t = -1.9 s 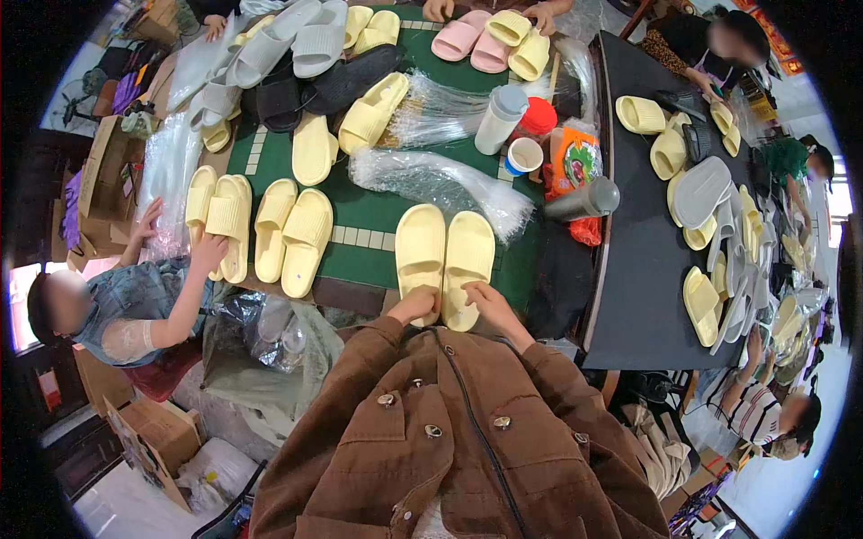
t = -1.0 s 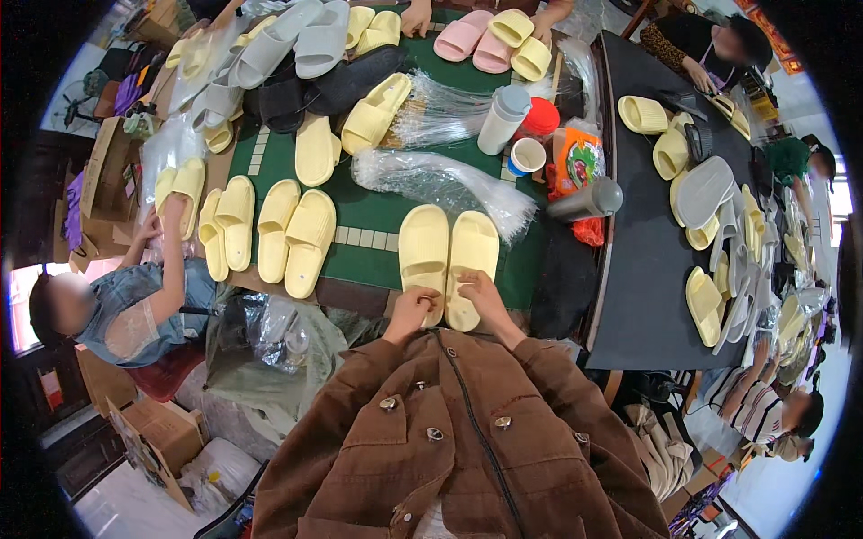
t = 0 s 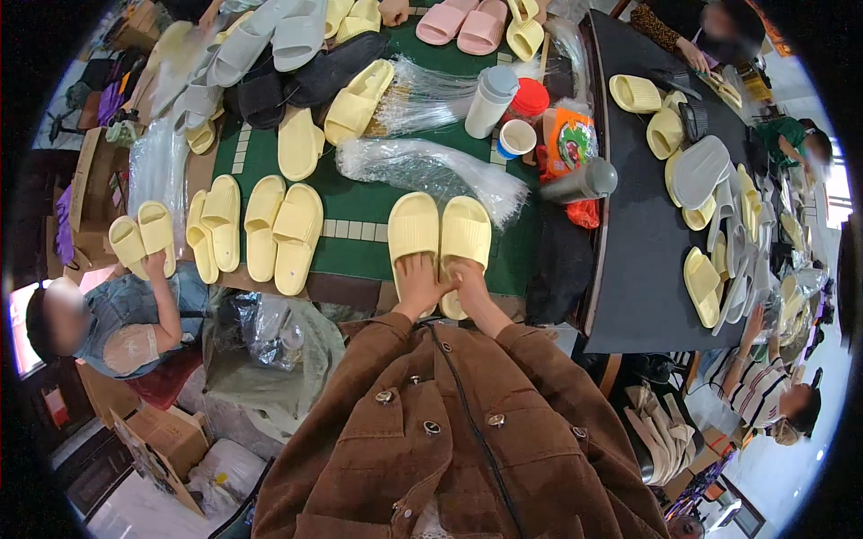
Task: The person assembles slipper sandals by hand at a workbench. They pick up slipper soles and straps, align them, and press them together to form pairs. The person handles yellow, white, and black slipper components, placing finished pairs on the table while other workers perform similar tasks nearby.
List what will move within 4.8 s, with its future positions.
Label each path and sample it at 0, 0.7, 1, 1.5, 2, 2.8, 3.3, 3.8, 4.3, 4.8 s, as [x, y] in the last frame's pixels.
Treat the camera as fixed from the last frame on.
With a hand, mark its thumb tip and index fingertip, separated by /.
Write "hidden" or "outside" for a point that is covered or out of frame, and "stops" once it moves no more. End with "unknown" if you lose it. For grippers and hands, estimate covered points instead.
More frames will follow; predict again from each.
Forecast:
yellow slipper, right foot: [465, 252] [465, 253] [460, 254] [465, 270] stops
left hand: [457, 283]/[428, 252] [450, 264]/[431, 263] [446, 259]/[430, 258] [444, 276]/[437, 272] [451, 272]/[441, 266] [457, 231]/[456, 225] [451, 228]/[453, 226] [450, 230]/[452, 229] [452, 227]/[454, 222] [455, 252]/[454, 213]
right hand: [452, 264]/[448, 259] [470, 276]/[463, 270] [480, 220]/[476, 215] [447, 219]/[449, 217] [453, 216]/[452, 217] [462, 223]/[462, 227] [464, 227]/[465, 223] [466, 225]/[465, 221] [460, 225]/[457, 219] [561, 251]/[554, 250]

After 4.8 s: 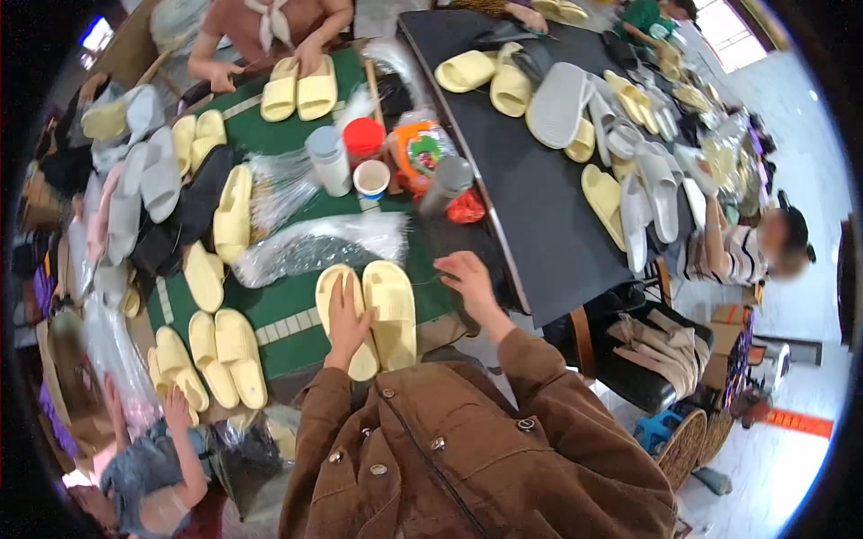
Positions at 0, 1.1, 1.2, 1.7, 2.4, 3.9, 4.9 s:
yellow slipper, left foot: [345, 318] [351, 318] [351, 318] [350, 319] [342, 315] [209, 371] [209, 371]
yellow slipper, right foot: [391, 314] [393, 313] [394, 313] [394, 313] [390, 310] [235, 357] [237, 359]
light gray slipper, left foot: [659, 190] [561, 258] [547, 265] [551, 247] [519, 245] [328, 325] [311, 335]
light gray slipper, right foot: [635, 221] [635, 221] [635, 221] [635, 221] [530, 203] [380, 282] [374, 311]
left hand: [371, 306]/[352, 273] [376, 313]/[367, 286] unknown
right hand: [461, 256]/[455, 259] [566, 262]/[564, 255] [537, 284]/[537, 276] [574, 257]/[572, 234] [552, 228]/[549, 212] [376, 295]/[388, 291] [467, 285]/[476, 281]

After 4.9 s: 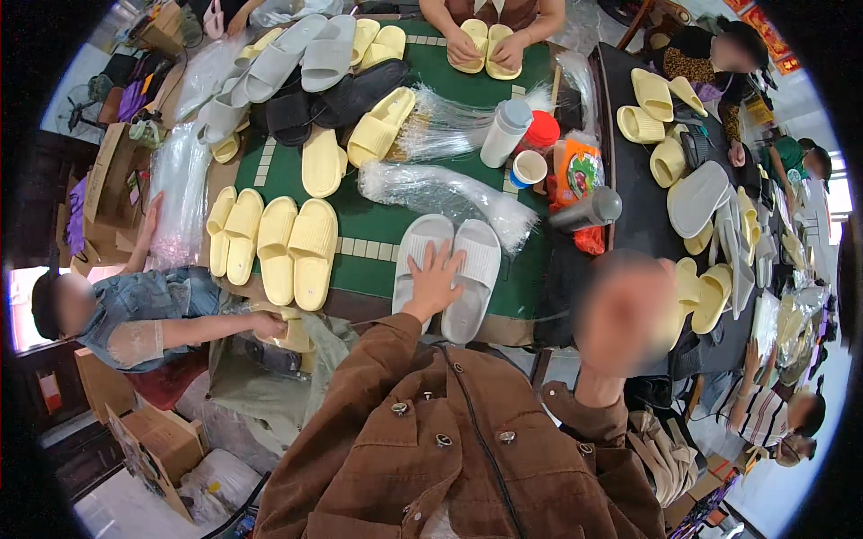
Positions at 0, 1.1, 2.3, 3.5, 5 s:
left hand: [458, 286]/[462, 253] [443, 291]/[453, 266] [412, 307]/[416, 302] [452, 289]/[441, 276] [451, 301]/[447, 290]
right hand: [642, 289]/[647, 291] [518, 232]/[518, 230] [482, 315]/[480, 315] [448, 304]/[452, 282] [448, 237]/[457, 239]

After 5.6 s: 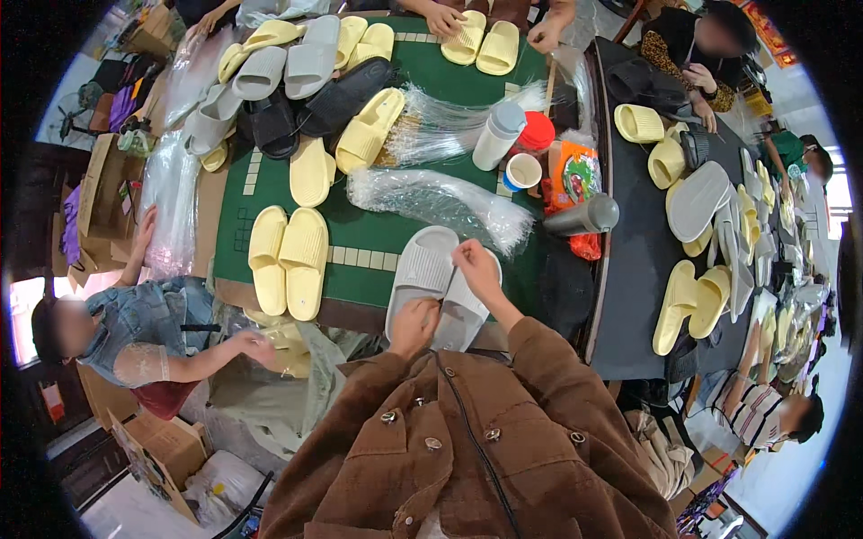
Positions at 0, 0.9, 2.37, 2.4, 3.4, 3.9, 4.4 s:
light gray slipper, left foot: [422, 279] [482, 370] [525, 404] [523, 400] [633, 358] [598, 338] [595, 336]
light gray slipper, right foot: [468, 299] [510, 366] [532, 381] [533, 381] [659, 375] [632, 355] [630, 354]
second yellow slipper, left foot: [674, 306] [674, 306] [674, 306] [674, 306] [676, 305] [646, 290] [609, 319]
left hand: [438, 313]/[434, 300] [456, 269]/[452, 267] [461, 276]/[461, 271] [460, 276]/[461, 272] [466, 304]/[476, 275] [443, 298]/[470, 277] [440, 299]/[467, 277]
right hand: [456, 253]/[459, 253] [474, 265]/[471, 255] [469, 277]/[463, 264] [469, 277]/[462, 264] [657, 316]/[657, 317] [646, 300]/[647, 301] [606, 336]/[608, 333]

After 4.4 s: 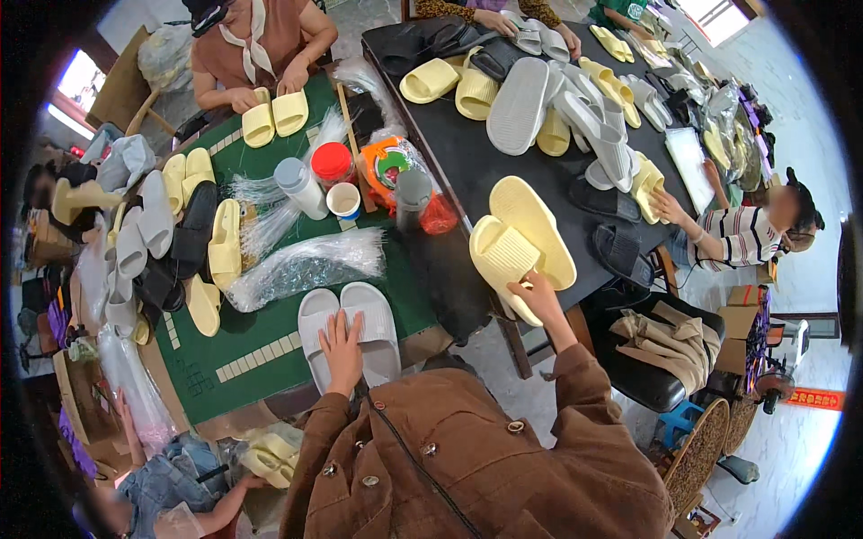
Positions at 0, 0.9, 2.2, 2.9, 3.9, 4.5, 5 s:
light gray slipper, left foot: [322, 337] [271, 349] [177, 396] [135, 414] [135, 414] hidden hidden
light gray slipper, right foot: [371, 331] [310, 339] [220, 388] [149, 413] [149, 413] hidden hidden
second yellow slipper, left foot: [507, 267] [503, 273] [497, 271] [388, 338] [320, 345] [263, 370] [263, 375]
second yellow slipper, right foot: [535, 228] [538, 230] [535, 231] [402, 286] [358, 328] [296, 353] [290, 354]
black slipper, left foot: [622, 253] [622, 253] [622, 253] [622, 253] [603, 245] [575, 250] [557, 259]
black slipper, right foot: [604, 199] [604, 199] [604, 199] [604, 199] [604, 199] [564, 200] [546, 217]
left hand: [351, 346]/[357, 315] [318, 348]/[320, 321] [273, 394]/[256, 388] [310, 358]/[305, 346] [347, 344]/[345, 319] [286, 378]/[270, 350] [293, 361]/[279, 361]
right hand: [511, 284]/[516, 279] [552, 253]/[562, 224] [526, 251]/[532, 238] [403, 304]/[403, 298] [595, 246]/[604, 238] [584, 231]/[595, 217] [574, 237]/[574, 230]

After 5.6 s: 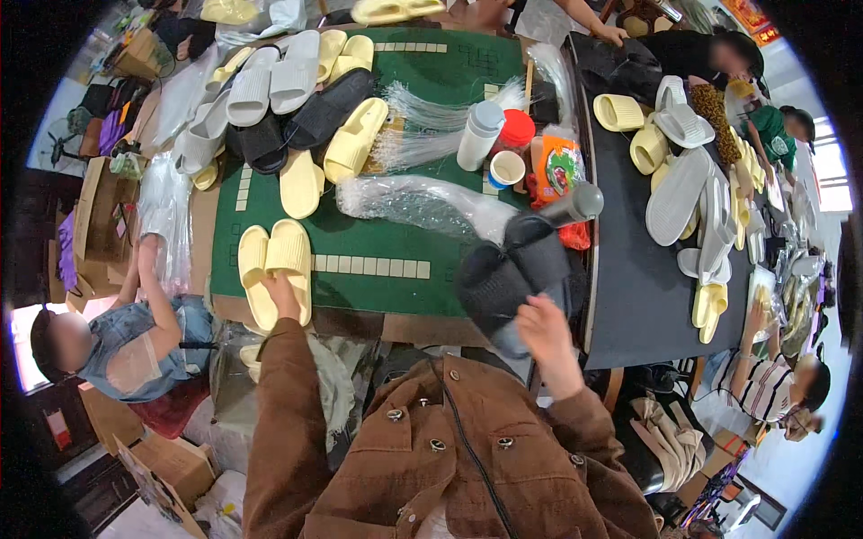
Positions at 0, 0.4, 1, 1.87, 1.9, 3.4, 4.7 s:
black slipper, left foot: [494, 296] [403, 292] [406, 289] [405, 290] [405, 290] [423, 291] [422, 290]
black slipper, right foot: [541, 264] [457, 281] [460, 289] [459, 292] [459, 292] [471, 296] [469, 304]
thin clear plastic tie: hidden hidden [460, 309] [473, 286] [473, 284] [487, 273] [447, 263]
left hand: [283, 269]/[273, 265] [389, 286]/[372, 263] [418, 299]/[405, 264] [423, 302]/[426, 300] [422, 302]/[425, 298] [445, 311]/[447, 289] [431, 296]/[433, 310]
right hand: [530, 300]/[545, 305] [458, 294]/[456, 285] [480, 319]/[486, 308] [525, 270]/[521, 274] [528, 267]/[526, 272] [497, 266]/[498, 266] [450, 254]/[450, 252]

